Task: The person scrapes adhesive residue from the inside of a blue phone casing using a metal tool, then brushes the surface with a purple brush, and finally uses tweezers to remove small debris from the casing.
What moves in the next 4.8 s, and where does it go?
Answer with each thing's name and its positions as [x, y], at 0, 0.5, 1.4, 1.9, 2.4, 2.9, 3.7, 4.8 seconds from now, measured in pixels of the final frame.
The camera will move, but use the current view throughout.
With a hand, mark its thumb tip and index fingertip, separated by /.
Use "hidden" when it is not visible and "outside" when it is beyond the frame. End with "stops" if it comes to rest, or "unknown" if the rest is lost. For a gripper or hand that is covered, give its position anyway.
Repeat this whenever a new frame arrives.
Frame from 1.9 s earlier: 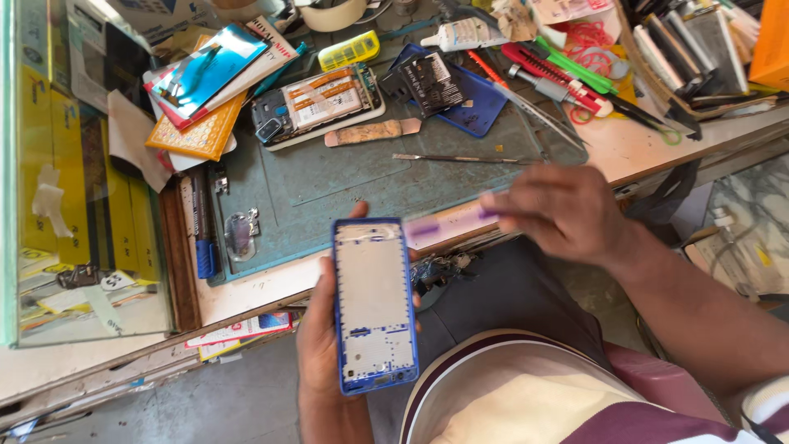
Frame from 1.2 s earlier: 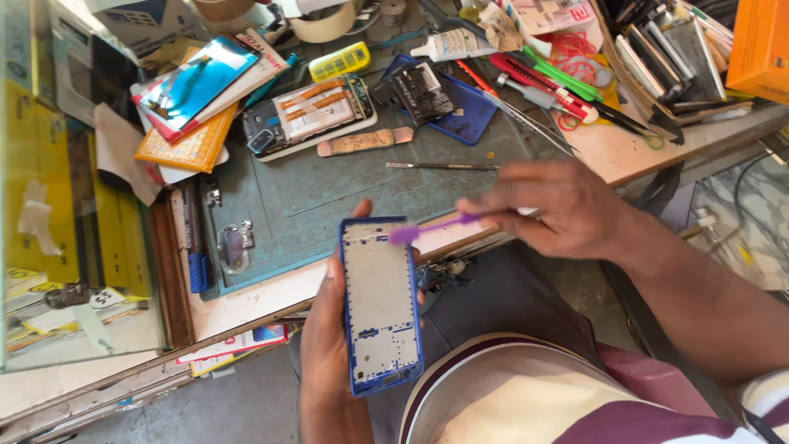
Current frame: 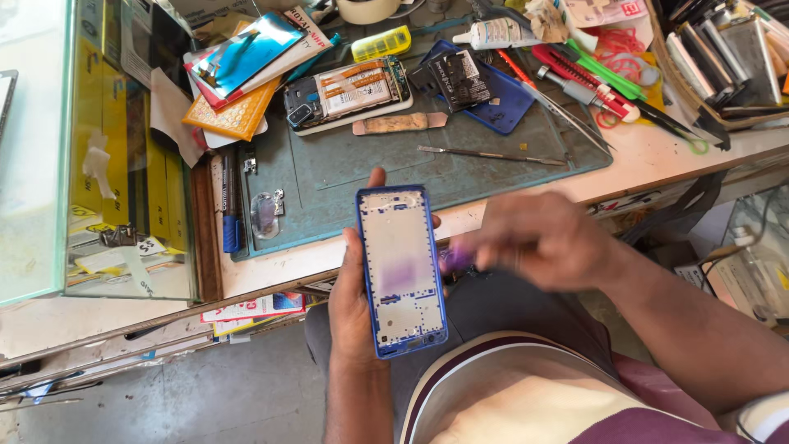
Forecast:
blue phone casing: [402, 270] [398, 267] [396, 256] [392, 256] [384, 254] [382, 254] [376, 251] [334, 255]
purple toothbrush: [456, 259] [453, 329] [466, 319] [507, 280] [493, 265] [471, 300] [558, 147] [571, 82]
left hand: [341, 230]/[373, 177] [336, 226]/[370, 169] [335, 215]/[367, 162] [331, 218]/[359, 168] [316, 220]/[345, 166] [315, 227]/[342, 170] [312, 229]/[332, 176] [265, 251]/[293, 190]
right hand: [469, 266]/[448, 247] [486, 311]/[452, 313] [502, 314]/[480, 297] [530, 285]/[512, 268] [513, 273]/[501, 253] [494, 304]/[482, 282] [581, 161]/[578, 139] [521, 152]/[525, 143]

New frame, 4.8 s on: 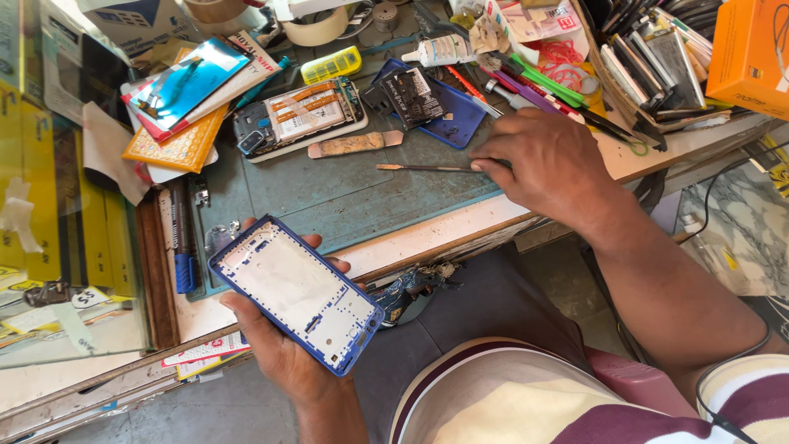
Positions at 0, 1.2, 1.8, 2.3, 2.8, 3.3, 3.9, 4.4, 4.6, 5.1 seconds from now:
blue phone casing: [297, 294] [280, 306] [294, 269] [306, 233] [315, 263] [326, 288] [320, 277] [313, 262] stops
thin metal scraper tool: [446, 169] [406, 176] [408, 183] stops
silver tweezers: [496, 112] [496, 112] [554, 93] [461, 226] [445, 246] [438, 242] [430, 248] [428, 234] [432, 230] [432, 225]
left hand: [220, 299]/[249, 229] [201, 317]/[244, 252] [219, 281]/[234, 209] [231, 249]/[248, 182] [314, 266]/[240, 248] [344, 298]/[258, 282] [332, 281]/[259, 261] [304, 255]/[246, 245] [301, 256]/[244, 245] [304, 255]/[247, 237]
right hand: [479, 170]/[482, 161] [448, 175]/[442, 158] [544, 84]/[562, 94] [439, 239]/[433, 219] [420, 257]/[420, 243] [407, 257]/[411, 244] [404, 259]/[407, 243] [400, 250]/[408, 238] stops

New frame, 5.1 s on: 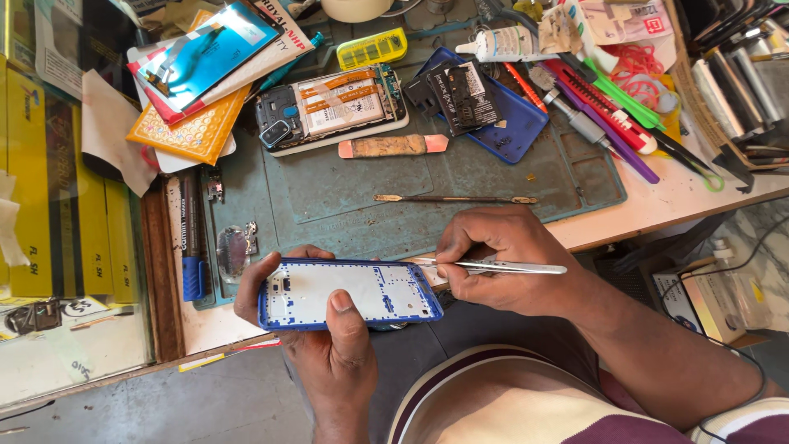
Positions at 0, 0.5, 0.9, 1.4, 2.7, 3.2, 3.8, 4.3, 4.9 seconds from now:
blue phone casing: [350, 294] [347, 291] [349, 292] [349, 325] [356, 326] stops
silver tweezers: [491, 265] [496, 276] [499, 267] [506, 273] [503, 277] [502, 277] [504, 282] stops
left hand: [340, 288]/[271, 256] [334, 283]/[270, 252] [338, 292]/[271, 257] [354, 332]/[279, 310] [355, 332]/[281, 302] [353, 332]/[280, 302] [352, 327]/[275, 295] stops
right hand: [443, 275]/[458, 264] [442, 281]/[461, 267] [450, 272]/[454, 257] [457, 280]/[455, 266] [449, 287]/[455, 276] [446, 287]/[459, 274] [451, 292]/[457, 281] stops

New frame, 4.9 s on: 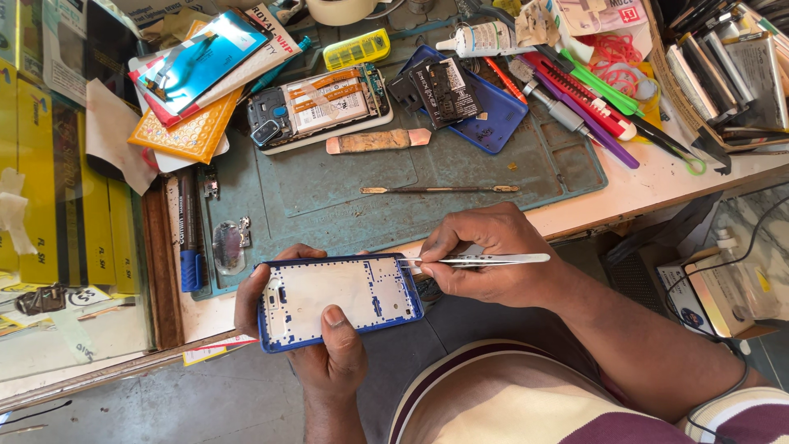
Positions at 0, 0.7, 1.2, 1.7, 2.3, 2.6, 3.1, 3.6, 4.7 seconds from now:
blue phone casing: [339, 301] [337, 300] [337, 303] [336, 303] [337, 321] [344, 333] [374, 326] [370, 324] [369, 322]
silver tweezers: [476, 260] [497, 239] [478, 236] [470, 249] [479, 231] [479, 253] [481, 254] [478, 275] [477, 270]
left hand: [332, 306]/[259, 272] [332, 305]/[262, 281] [336, 305]/[270, 284] [340, 307]/[275, 287] [385, 332]/[258, 335] [405, 330]/[262, 359] [448, 313]/[339, 277] [440, 290]/[367, 268] [433, 290]/[370, 276]
right hand: [426, 271]/[441, 262] [451, 252]/[449, 245] [441, 273]/[437, 265] [437, 285]/[429, 274] [433, 267]/[430, 250] [430, 273]/[429, 254] [436, 270]/[434, 255] [433, 279]/[426, 262] [427, 277]/[428, 262]

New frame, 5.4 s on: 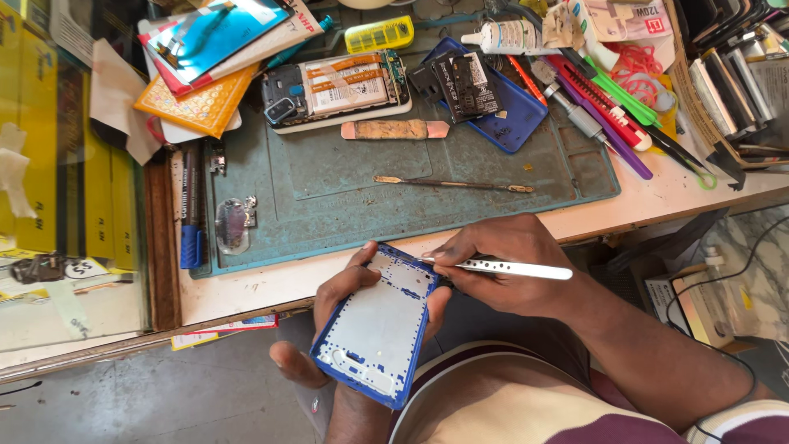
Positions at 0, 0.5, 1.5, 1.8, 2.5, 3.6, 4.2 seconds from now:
blue phone casing: [377, 323] [376, 325] [377, 324] [375, 327] [372, 325] [371, 326] [392, 373]
silver tweezers: [496, 266] [504, 265] [493, 266] [502, 265] [487, 270] [496, 256] [537, 244]
left hand: [448, 288]/[388, 271] [447, 291]/[381, 274] [444, 292]/[368, 270] [442, 293]/[369, 270] [439, 296]/[369, 272] [441, 295]/[370, 273] [447, 354]/[392, 300]
right hand: [444, 275]/[452, 263] [447, 274]/[456, 260] [451, 271]/[456, 263] [457, 275]/[461, 265] [444, 271]/[450, 262] [448, 271]/[452, 254] [481, 262]/[479, 248]

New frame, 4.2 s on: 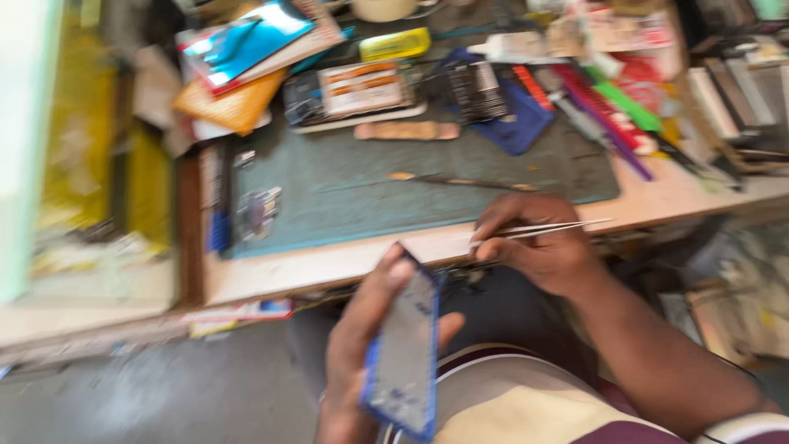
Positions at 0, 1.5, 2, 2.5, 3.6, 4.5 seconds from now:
blue phone casing: [402, 342] [368, 314] [366, 307] [369, 310] [367, 309] [410, 309]
silver tweezers: [540, 229] [474, 209] [444, 206] [437, 188] [458, 213] [508, 245]
left hand: [454, 329]/[403, 272] [418, 309]/[363, 297] [416, 299]/[361, 278] [420, 300]/[363, 293] [419, 296]/[360, 299] [443, 287]/[403, 298]
right hand: [487, 246]/[485, 235] [431, 240]/[439, 236] [409, 236]/[421, 231] [407, 225]/[409, 229] [417, 253]/[426, 247] [464, 262]/[462, 247]

